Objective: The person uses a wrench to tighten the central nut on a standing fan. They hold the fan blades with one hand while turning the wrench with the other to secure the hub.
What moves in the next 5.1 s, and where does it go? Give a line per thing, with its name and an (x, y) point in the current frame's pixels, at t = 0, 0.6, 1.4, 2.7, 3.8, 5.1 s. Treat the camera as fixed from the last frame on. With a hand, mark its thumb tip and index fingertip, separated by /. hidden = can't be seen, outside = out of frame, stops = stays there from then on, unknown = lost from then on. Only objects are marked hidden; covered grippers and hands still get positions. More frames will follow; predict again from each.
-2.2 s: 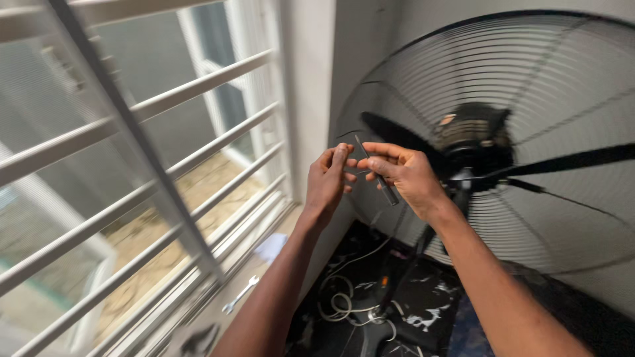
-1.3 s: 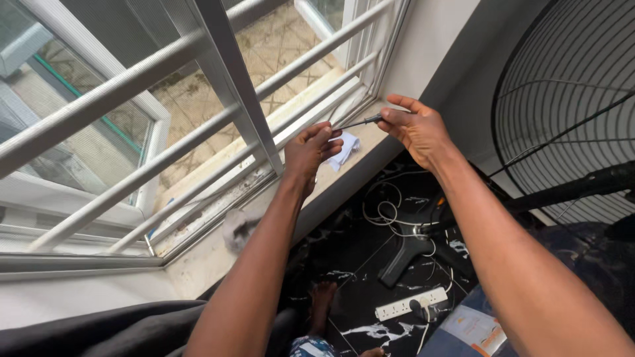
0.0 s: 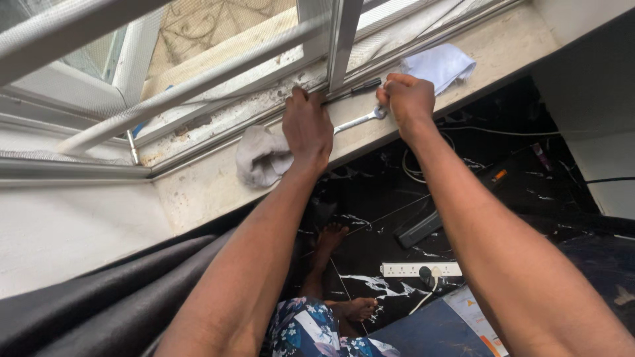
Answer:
silver open-ended wrench: (355, 122) (377, 148) (625, 217) hidden hidden hidden
black-handled screwdriver: (354, 90) (355, 113) stops
left hand: (323, 107)/(323, 99) (355, 152)/(352, 136) (456, 126)/(444, 131) outside outside outside
right hand: (388, 84)/(385, 79) (394, 110)/(392, 101) (466, 107)/(433, 103) outside unknown

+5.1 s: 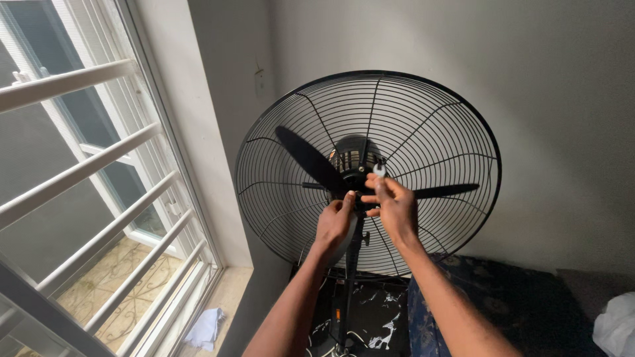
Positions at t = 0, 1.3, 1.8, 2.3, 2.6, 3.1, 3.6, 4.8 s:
silver open-ended wrench: (381, 184) (376, 199) (379, 204) (377, 193) (373, 173) (377, 216) (360, 219) (346, 212)
left hand: (351, 191)/(348, 207) (347, 191)/(352, 210) (358, 205)/(358, 200) (361, 204)/(361, 194) (360, 205)/(360, 193) (360, 206)/(360, 192) (358, 208)/(358, 197) (351, 212)/(358, 193)
right hand: (378, 178)/(369, 175) (373, 183)/(363, 182) (379, 186)/(367, 186) (391, 177)/(383, 181) (389, 187)/(382, 180) (378, 205)/(360, 206) (364, 216)/(349, 211) (341, 206)/(332, 209)

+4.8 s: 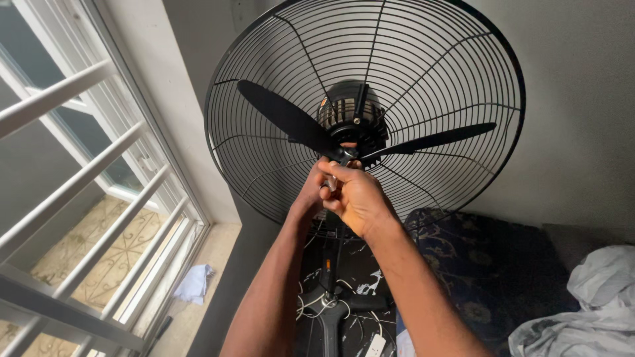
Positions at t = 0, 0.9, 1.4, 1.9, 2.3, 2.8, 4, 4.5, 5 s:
silver open-ended wrench: (338, 171) (338, 164) (342, 161) (353, 176) (404, 171) (358, 186) (335, 188) (324, 173) (324, 169)
left hand: (345, 170)/(353, 147) (336, 182)/(351, 151) (324, 148)/(344, 148) (322, 143)/(338, 151) (330, 147)/(347, 146) (329, 152)/(341, 156) (320, 144)/(327, 158) (322, 146)/(324, 168) (321, 147)/(324, 169)
right hand: (333, 163)/(322, 166) (319, 179)/(320, 182) (317, 178)/(315, 182) (352, 190)/(361, 200) (401, 183)/(388, 183) (363, 181)/(339, 179) (329, 188)/(328, 198) (320, 175)/(314, 177) (318, 169)/(316, 171)

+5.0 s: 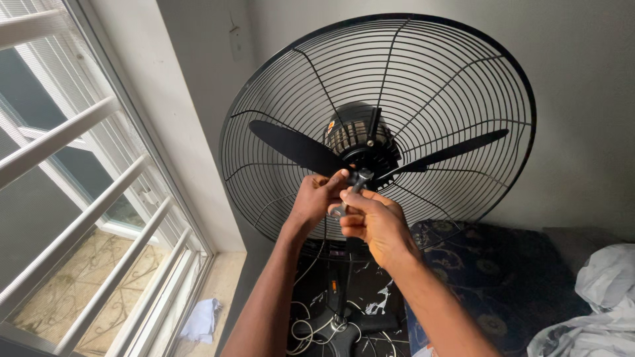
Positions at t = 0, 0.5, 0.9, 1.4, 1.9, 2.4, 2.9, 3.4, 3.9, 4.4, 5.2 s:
silver open-ended wrench: (351, 193) (398, 183) (424, 162) (373, 207) (364, 211) (354, 199) (422, 179) (377, 209) (363, 198) (409, 175) (363, 210)
left hand: (344, 171)/(347, 192) (346, 170)/(354, 173) (346, 170)/(354, 173) (346, 171)/(351, 183) (347, 171)/(352, 180) (348, 173)/(346, 192) (344, 171)/(351, 176) stops
right hand: (347, 194)/(343, 195) (415, 185)/(406, 183) (425, 180)/(408, 172) (375, 205)/(355, 212) (363, 208)/(348, 210) (354, 194)/(339, 199) (428, 192)/(414, 190) (380, 206)/(362, 207) (365, 194)/(351, 198) (426, 169)/(419, 170) (367, 204)/(351, 205)

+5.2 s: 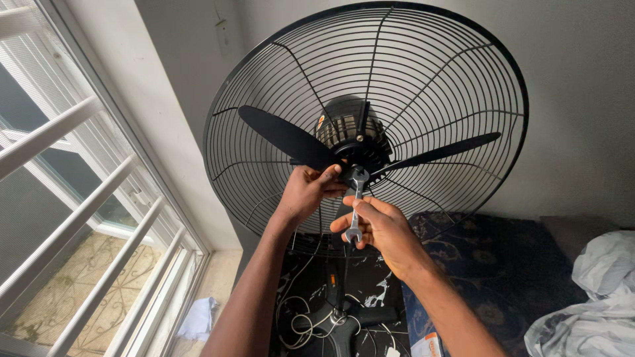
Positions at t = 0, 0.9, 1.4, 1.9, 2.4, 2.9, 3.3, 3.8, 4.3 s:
silver open-ended wrench: (356, 206) (393, 187) (391, 190) (383, 200) (379, 195) (380, 194) (382, 191) (390, 196) (357, 204)
right hand: (360, 201)/(345, 202) (397, 181)/(389, 183) (396, 186)/(377, 192) (383, 195)/(368, 198) (380, 191)/(365, 193) (380, 190)/(366, 190) (381, 187)/(365, 189) (389, 184)/(369, 194) (364, 190)/(345, 192)

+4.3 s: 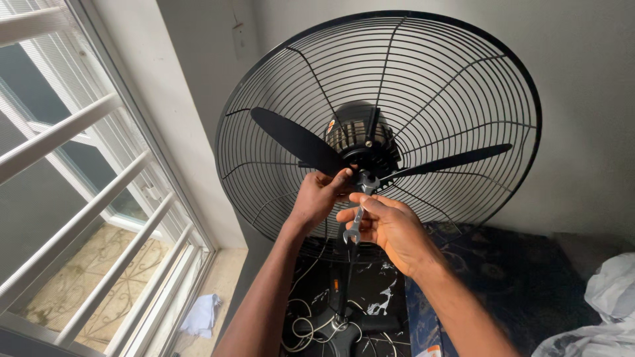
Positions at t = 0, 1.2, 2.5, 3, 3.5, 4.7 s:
silver open-ended wrench: (360, 210) (405, 199) (352, 205) (393, 200) (405, 193) (398, 197)
left hand: (349, 170)/(356, 171) (347, 170)/(355, 170) (347, 173)/(353, 184) (346, 171)/(353, 175) (346, 173)/(355, 171) (361, 175)/(364, 176)
right hand: (368, 197)/(350, 197) (402, 185)/(383, 190) (358, 190)/(341, 198) (383, 183)/(372, 197) (400, 181)/(390, 185) (394, 180)/(386, 189)

